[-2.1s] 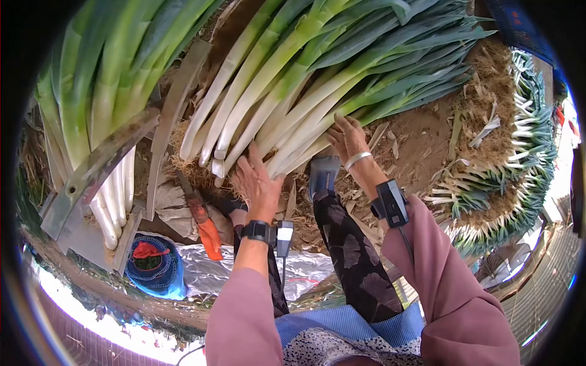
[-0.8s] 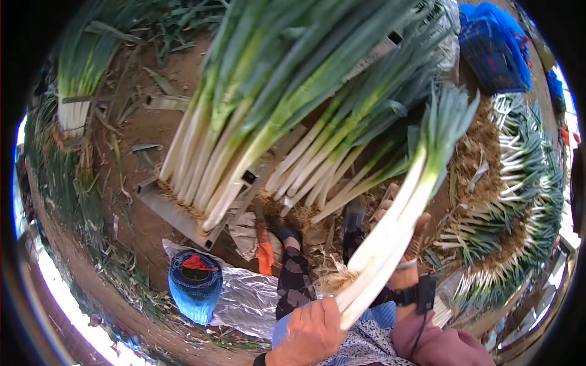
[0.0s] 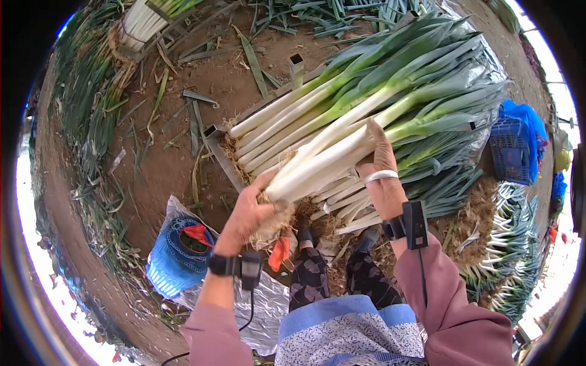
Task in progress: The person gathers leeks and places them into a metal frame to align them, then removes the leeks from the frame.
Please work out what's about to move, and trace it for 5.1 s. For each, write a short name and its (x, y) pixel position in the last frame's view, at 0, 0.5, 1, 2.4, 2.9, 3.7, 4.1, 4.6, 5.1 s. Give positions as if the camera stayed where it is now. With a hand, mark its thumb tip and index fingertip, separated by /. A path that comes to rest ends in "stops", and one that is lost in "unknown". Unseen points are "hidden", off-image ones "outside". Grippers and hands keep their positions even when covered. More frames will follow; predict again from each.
bunch of leeks: (371, 131) (361, 123) (367, 127) (345, 122) hidden hidden hidden hidden hidden
single leek: hidden hidden (363, 136) (362, 140) (369, 117) (319, 65) (322, 68) (315, 70) (325, 71)
left hand: (292, 206)/(281, 176) (266, 176)/(261, 155) (260, 172)/(261, 156) (281, 199)/(275, 180) (274, 172)/(263, 157) (248, 132)/(245, 118) (247, 132)/(248, 114) (245, 127)/(246, 112) (247, 127)/(249, 119)
right hand: (370, 116)/(367, 122) (339, 121)/(351, 129) (367, 158)/(367, 135) (398, 133)/(387, 126) (432, 115)/(409, 90) (351, 57)/(330, 53) (339, 72)/(330, 61) (333, 75)/(327, 61) (349, 80)/(341, 64)

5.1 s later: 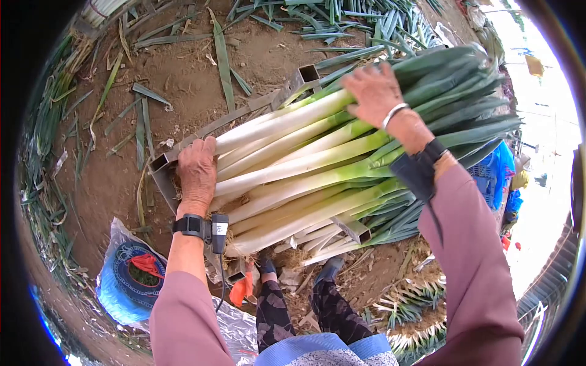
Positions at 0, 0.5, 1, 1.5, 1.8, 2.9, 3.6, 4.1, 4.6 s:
single leek: (339, 99) (348, 97) (346, 103) (344, 103) (336, 97) (310, 106) stops
right hand: (354, 109)/(349, 86) (387, 71)/(399, 74) (414, 66)/(430, 69) (439, 55)/(448, 58) (343, 103)/(332, 75) (325, 115)/(323, 96) (318, 115)/(317, 95) (325, 116)/(317, 101) (327, 129)/(319, 101)

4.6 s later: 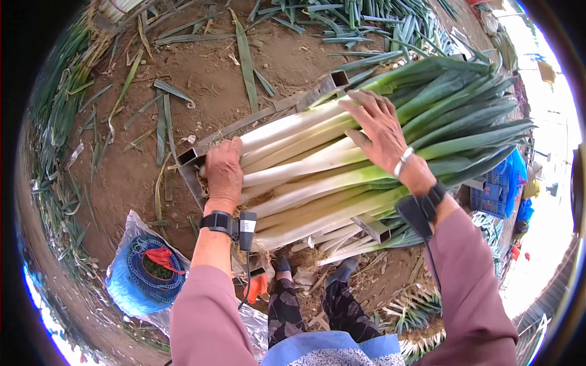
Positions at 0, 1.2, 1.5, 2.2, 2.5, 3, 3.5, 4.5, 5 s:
single leek: hidden hidden (393, 211) (383, 212) (397, 225) (437, 281) (415, 216) (353, 95) (338, 97)
left hand: (235, 153)/(239, 141) (275, 125)/(281, 111) (271, 127)/(287, 97) (335, 243)/(334, 228) (349, 264)/(343, 257) (383, 347)/(377, 346) (320, 249)/(332, 229) (247, 143)/(247, 132) (233, 153)/(232, 141)
right hand: (352, 132)/(346, 105) (375, 286)/(375, 278) (374, 281)/(374, 275) (374, 267)/(372, 263) (388, 254)/(376, 256) (450, 267)/(438, 260) (506, 216)/(498, 192) (400, 95)/(396, 93) (368, 94)/(355, 77)

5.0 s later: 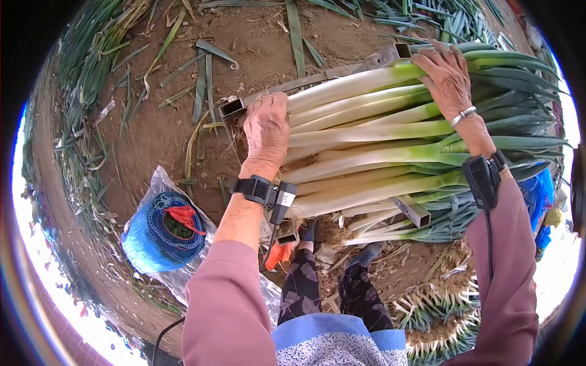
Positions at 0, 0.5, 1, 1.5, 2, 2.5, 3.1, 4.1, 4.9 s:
single leek: (394, 73) (412, 73) (421, 85) (399, 75) (397, 75) (408, 74) stops
single leek: hidden hidden hidden hidden hidden (420, 152) (420, 152) (432, 110) (419, 127)
left hand: (281, 112)/(282, 99) (275, 116)/(283, 99) (279, 122)/(278, 106) (277, 116)/(289, 93) (275, 108)/(285, 96) (295, 126)/(305, 97) (405, 134)/(416, 117) (411, 127)/(413, 110) (319, 144)/(312, 147)
right hand: (424, 76)/(414, 56) (432, 75)/(426, 48) (459, 94)/(452, 70) (416, 82)/(416, 57) (416, 80)/(412, 55) (453, 194)/(456, 176) (395, 277)/(396, 271) (437, 148)/(438, 140) (424, 124)/(433, 103)

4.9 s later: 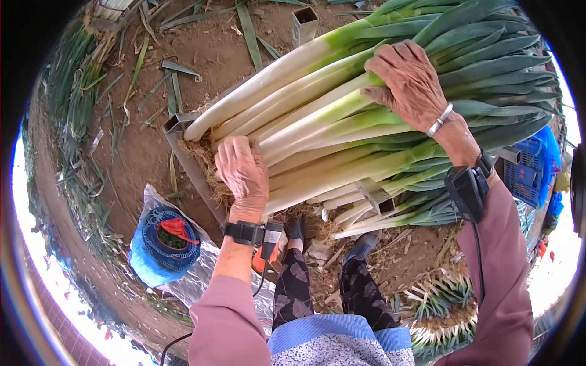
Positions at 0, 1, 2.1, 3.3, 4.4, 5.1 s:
small bunch of leeks: hidden hidden (416, 218) (416, 218) (412, 269) (438, 197)
left hand: (255, 140)/(248, 145) (257, 132)/(251, 137) (338, 115)/(306, 90) (239, 124)/(228, 115) (364, 276)/(384, 260) (303, 214)/(308, 186)
right hand: (364, 91)/(374, 64) (370, 94)/(383, 79) (455, 211)/(457, 202) (401, 242)/(402, 236) (406, 270)/(407, 261) (472, 230)/(483, 201)

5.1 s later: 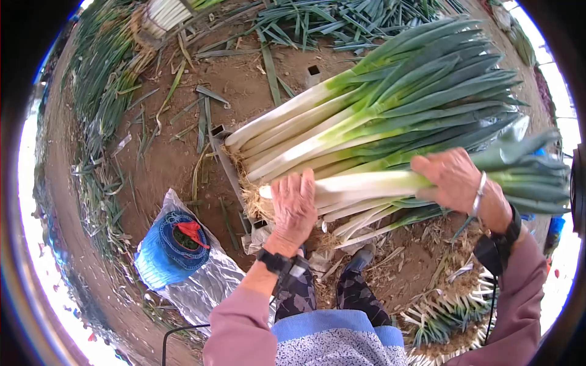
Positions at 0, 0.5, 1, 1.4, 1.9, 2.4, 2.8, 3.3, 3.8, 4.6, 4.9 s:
small bunch of leeks: (403, 184) (366, 103) (350, 98) (351, 96) (347, 98) (344, 96) (376, 139) (337, 106) (337, 105) (355, 122) (352, 113)
left hand: (307, 193)/(312, 169) (284, 143)/(279, 128) (260, 144)/(259, 137) (259, 146)/(257, 141) (254, 157)/(256, 151) (251, 154)/(253, 149) (285, 164)/(279, 148) (255, 154)/(254, 148) (257, 158)/(259, 154) stops
right hand: (423, 194)/(425, 170) (373, 105)/(363, 90) (356, 97)/(343, 83) (359, 98)/(356, 90) (367, 94)/(358, 85) (367, 111)/(361, 97) (408, 139)/(393, 120) (343, 101)/(335, 98) (339, 108)/(332, 105) (369, 112)/(365, 109) (365, 103)/(362, 101)

